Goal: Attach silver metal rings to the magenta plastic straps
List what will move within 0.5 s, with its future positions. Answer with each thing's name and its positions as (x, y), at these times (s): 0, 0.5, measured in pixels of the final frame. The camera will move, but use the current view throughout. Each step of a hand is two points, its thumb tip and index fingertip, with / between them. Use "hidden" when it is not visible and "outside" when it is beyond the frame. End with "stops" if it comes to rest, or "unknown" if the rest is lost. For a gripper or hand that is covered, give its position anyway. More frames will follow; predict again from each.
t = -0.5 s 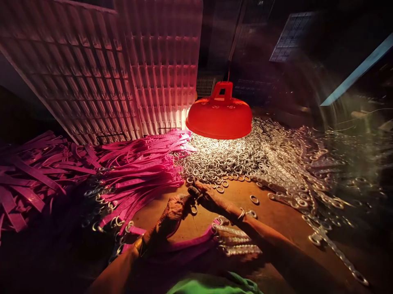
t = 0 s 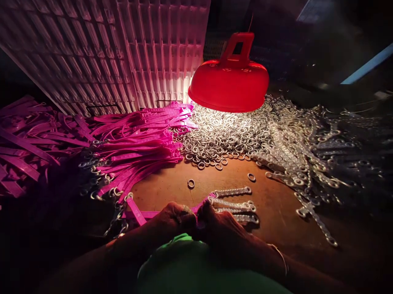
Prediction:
magenta plastic strap: (145, 224) (150, 235)
silver metal ring: (196, 215) (198, 224)
left hand: (201, 215)/(188, 232) (203, 224)/(195, 240)
right hand: (201, 232)/(197, 220) (203, 244)/(203, 234)

